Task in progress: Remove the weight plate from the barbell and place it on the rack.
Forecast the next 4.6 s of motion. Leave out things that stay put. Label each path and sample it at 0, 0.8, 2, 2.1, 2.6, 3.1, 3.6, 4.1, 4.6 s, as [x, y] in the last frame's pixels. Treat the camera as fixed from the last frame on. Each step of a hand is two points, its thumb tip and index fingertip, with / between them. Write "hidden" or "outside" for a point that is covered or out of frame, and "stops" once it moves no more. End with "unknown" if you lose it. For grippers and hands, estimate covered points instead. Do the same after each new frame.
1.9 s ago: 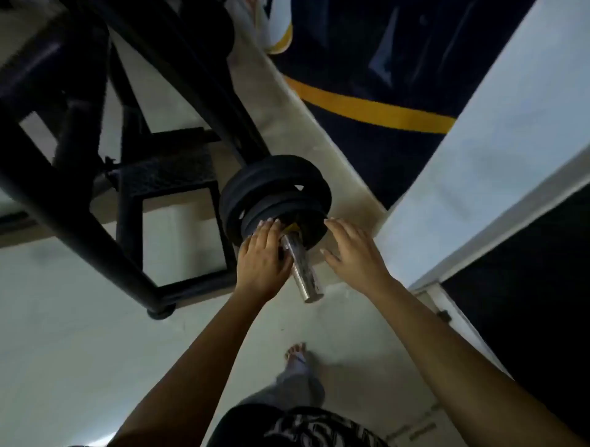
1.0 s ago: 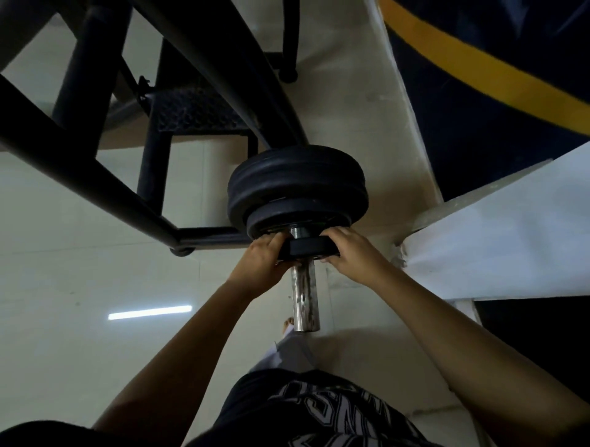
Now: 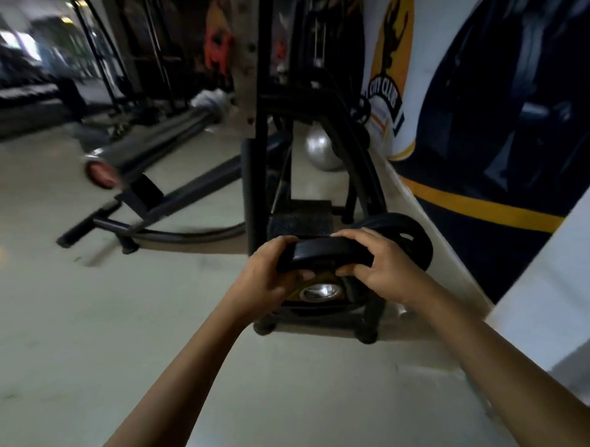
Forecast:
black weight plate with yellow triangle: [320, 279] [80, 184] [194, 119] [199, 117] [202, 111] stops
left hand: [310, 273]/[303, 241] [13, 124]/[15, 76] [169, 73]/[162, 44] [174, 73]/[167, 46] [180, 70]/[171, 43] [52, 99]/[45, 53] outside [332, 321]/[320, 246] [419, 265]/[405, 232]
right hand: [337, 270]/[329, 234] [55, 132]/[50, 81] [193, 83]/[197, 53] [196, 82]/[201, 53] [195, 75]/[203, 47] [94, 103]/[93, 51] outside [382, 325]/[404, 265] [445, 273]/[454, 242]

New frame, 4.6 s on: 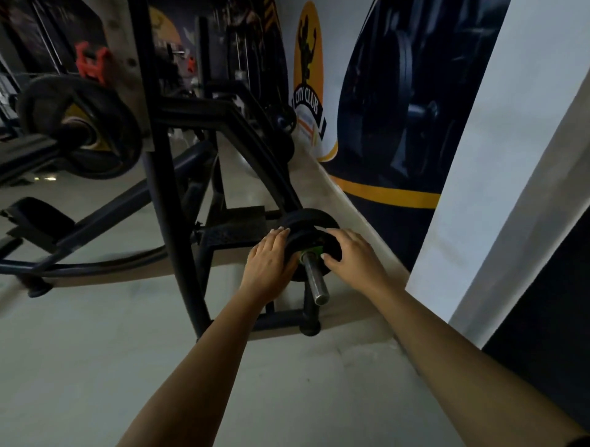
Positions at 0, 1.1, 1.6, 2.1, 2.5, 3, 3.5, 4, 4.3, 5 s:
black weight plate with green triangle: [310, 252] [310, 259] [316, 277] [327, 316] [231, 325] outside outside outside outside [52, 159]
left hand: [298, 249]/[287, 223] [301, 249]/[297, 243] [307, 258]/[303, 254] [314, 297]/[308, 286] [189, 322]/[172, 297] outside outside outside outside outside
right hand: [322, 253]/[328, 225] [320, 248]/[319, 241] [324, 259]/[322, 250] [334, 296]/[332, 285] [234, 322]/[235, 283] outside outside outside outside outside

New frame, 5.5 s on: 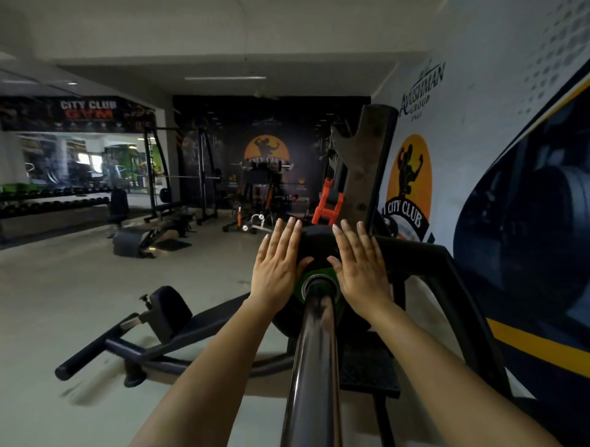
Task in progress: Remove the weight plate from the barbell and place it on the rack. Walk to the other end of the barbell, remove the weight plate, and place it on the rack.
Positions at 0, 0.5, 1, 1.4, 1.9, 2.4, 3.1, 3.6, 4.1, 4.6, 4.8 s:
left hand: [308, 251]/[294, 220] [297, 264]/[285, 228] unknown
right hand: [328, 255]/[337, 227] [334, 270]/[342, 233] unknown

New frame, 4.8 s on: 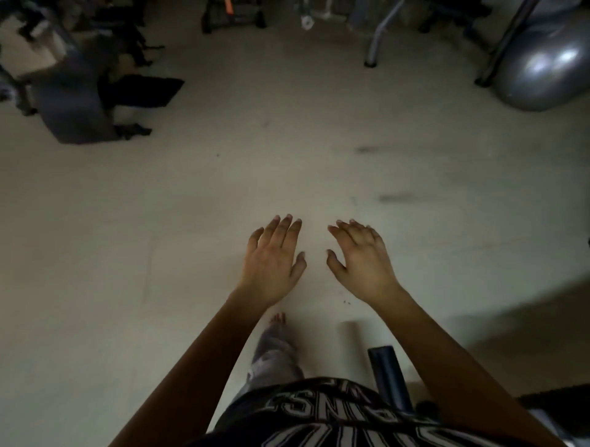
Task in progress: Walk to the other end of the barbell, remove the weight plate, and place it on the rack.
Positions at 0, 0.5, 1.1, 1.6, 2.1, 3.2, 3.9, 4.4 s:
left hand: [302, 254]/[294, 228] [365, 98]/[367, 89] [454, 16]/[459, 12] outside outside outside outside outside
right hand: [331, 251]/[334, 233] [385, 105]/[396, 100] [469, 26]/[481, 18] outside outside outside outside outside

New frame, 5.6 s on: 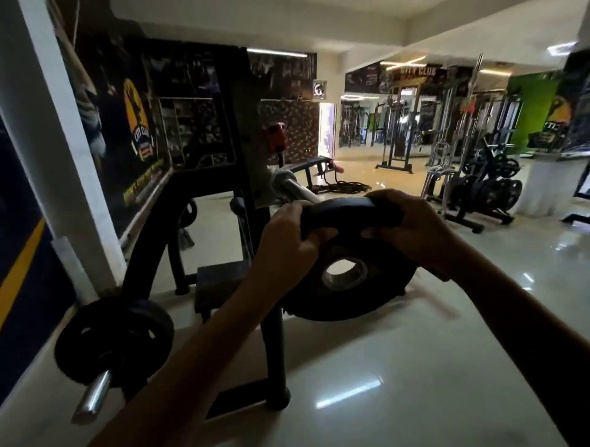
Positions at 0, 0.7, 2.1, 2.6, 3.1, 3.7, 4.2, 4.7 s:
black weight plate with yellow triangle: [346, 264] [321, 212] [288, 176] stops
black weight plate with green triangle: [111, 358] [111, 358] [111, 358] [111, 358] [111, 358] [116, 352] [84, 421] [117, 425]
left hand: [331, 225]/[319, 202] [310, 170]/[292, 159] [289, 191]/[275, 166] [160, 304]/[151, 273] [71, 335]/[71, 323] [94, 346]/[92, 334] [52, 406]/[53, 397] [64, 406]/[78, 388]
right hand: [361, 233]/[360, 195] [328, 180]/[330, 153] [311, 189]/[310, 162] [192, 297]/[199, 268] [111, 333]/[115, 311] [125, 343]/[137, 331] [89, 401]/[96, 387] [121, 411]/[140, 378]

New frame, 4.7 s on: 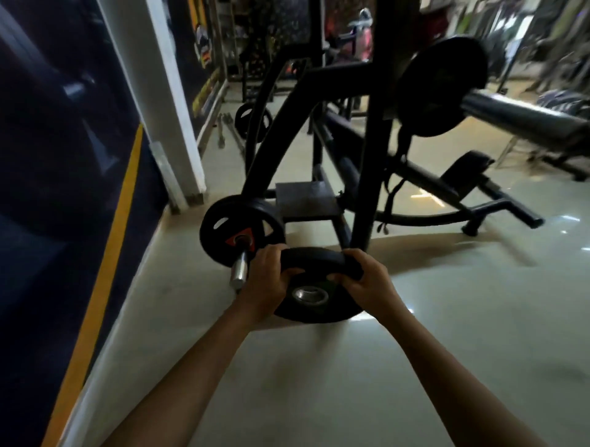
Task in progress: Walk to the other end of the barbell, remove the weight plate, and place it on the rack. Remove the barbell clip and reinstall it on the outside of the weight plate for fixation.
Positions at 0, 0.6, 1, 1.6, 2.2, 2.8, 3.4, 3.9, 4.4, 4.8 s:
black weight plate with green triangle: [313, 288] outside outside [539, 125] [479, 97] [453, 89] [449, 94] stops
left hand: [301, 263]/[287, 255] outside outside [587, 58]/[526, 57] [483, 71]/[485, 37] [459, 63]/[455, 35] outside outside outside [541, 45]/[514, 25]
right hand: [330, 276]/[338, 255] outside outside [588, 75]/outside [511, 64]/[522, 33] [477, 59]/[489, 31] outside outside outside [515, 51]/[511, 32]

